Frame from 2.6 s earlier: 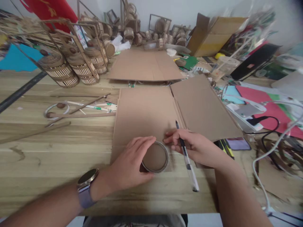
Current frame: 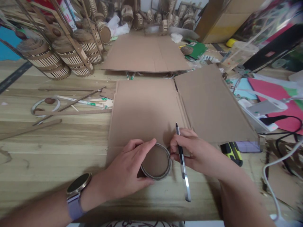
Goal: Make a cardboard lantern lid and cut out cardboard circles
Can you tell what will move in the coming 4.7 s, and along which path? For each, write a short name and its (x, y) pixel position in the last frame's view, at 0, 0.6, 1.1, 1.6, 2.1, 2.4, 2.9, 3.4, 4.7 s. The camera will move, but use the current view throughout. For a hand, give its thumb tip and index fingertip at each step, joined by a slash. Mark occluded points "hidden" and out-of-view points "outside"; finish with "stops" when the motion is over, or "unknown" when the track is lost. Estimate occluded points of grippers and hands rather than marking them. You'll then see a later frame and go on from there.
black and clear pen: (183, 162) (182, 162) (182, 162) (182, 162) (183, 162) (192, 164) (197, 161) (184, 167) (203, 183)
left hand: (148, 177)/(157, 139) (152, 181)/(158, 141) (151, 180)/(158, 141) (152, 181)/(156, 139) (152, 182)/(155, 140) (152, 181)/(154, 137) (154, 181)/(154, 134) stops
right hand: (176, 152)/(175, 155) (176, 153)/(174, 155) (177, 152)/(174, 155) (177, 153)/(174, 155) (175, 152)/(174, 155) (171, 152)/(176, 151) (172, 160)/(172, 163) (160, 163)/(155, 164) (169, 162)/(166, 165)

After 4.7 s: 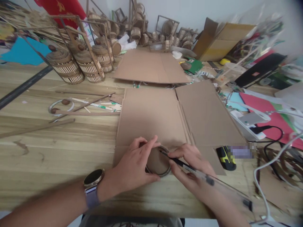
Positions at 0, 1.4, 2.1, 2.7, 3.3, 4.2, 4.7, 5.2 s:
black and clear pen: (201, 176) (187, 168) (183, 171) (188, 165) (184, 162) (186, 144) (184, 159) (184, 167)
right hand: (172, 160)/(169, 162) (164, 162)/(162, 166) (162, 168)/(159, 172) (172, 170)/(169, 175) (169, 169)/(167, 175) (173, 151)/(173, 156) (164, 160)/(163, 161) (165, 158)/(161, 159)

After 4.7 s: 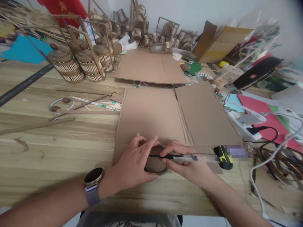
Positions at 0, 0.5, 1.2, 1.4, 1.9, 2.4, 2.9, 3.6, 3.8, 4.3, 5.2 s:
black and clear pen: (182, 157) (182, 164) (198, 177) (201, 150) (174, 144) (169, 139) (186, 143) (185, 176) (197, 161) (186, 151) (182, 164)
right hand: (163, 158)/(162, 159) (164, 156)/(160, 157) (180, 163)/(174, 165) (181, 152)/(178, 156) (168, 156)/(168, 162) (165, 149)/(166, 154) (167, 147)/(165, 150) (172, 164)/(169, 169) (176, 162)/(173, 167) (171, 157)/(170, 161) (162, 163)/(158, 164)

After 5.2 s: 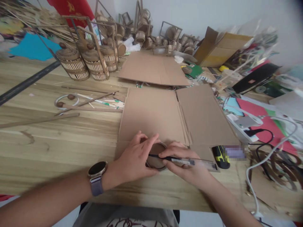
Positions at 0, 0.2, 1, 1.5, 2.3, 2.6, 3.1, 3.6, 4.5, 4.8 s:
black and clear pen: (182, 161) (179, 159) (201, 171) (181, 162) (183, 159) (178, 157) (178, 152) (174, 144) (178, 137) (192, 149)
right hand: (163, 159)/(160, 159) (161, 158)/(158, 158) (176, 158)/(174, 158) (163, 151)/(160, 153) (165, 156)/(162, 158) (162, 156)/(159, 158) (164, 158)/(163, 162) (171, 156)/(170, 160) (170, 145)/(171, 150) (170, 148)/(167, 149)

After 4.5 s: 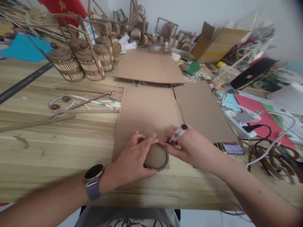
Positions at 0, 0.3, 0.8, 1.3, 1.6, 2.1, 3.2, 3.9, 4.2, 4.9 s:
thin tape roll ring: (156, 156) (157, 157) (156, 156) (156, 156) (156, 156) (187, 146) (127, 156) (133, 161) (135, 162) (135, 164)
black and clear pen: (176, 136) (190, 148) (178, 156) (208, 191) (180, 162) (213, 154) (154, 154) (158, 160) stops
left hand: (153, 171)/(158, 135) (154, 171)/(159, 135) (154, 170)/(158, 134) (155, 172)/(158, 135) (155, 172)/(160, 136) (130, 156)/(131, 135) (120, 170)/(126, 139) (124, 175)/(130, 144) (127, 177)/(130, 146) (121, 181)/(127, 151)
right hand: (168, 144)/(169, 149) (168, 148)/(165, 149) (160, 153)/(156, 153) (181, 166)/(174, 168) (168, 153)/(173, 157) (197, 148)/(203, 149) (146, 146)/(149, 152) (143, 168)/(147, 157) (144, 165)/(147, 158) (146, 167)/(147, 160)

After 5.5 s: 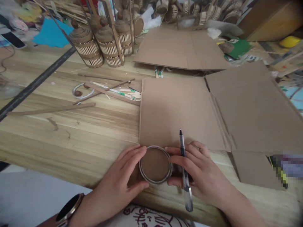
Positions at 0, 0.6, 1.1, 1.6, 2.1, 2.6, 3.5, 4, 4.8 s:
black and clear pen: (185, 170) (185, 170) (197, 167) (193, 170) (190, 170) (189, 173) (185, 168) stops
right hand: (168, 171)/(168, 163) (169, 176)/(168, 163) (177, 170)/(179, 158) (176, 166)/(176, 164) (174, 168)/(173, 166) (172, 171)/(172, 167) (170, 172)/(170, 166) stops

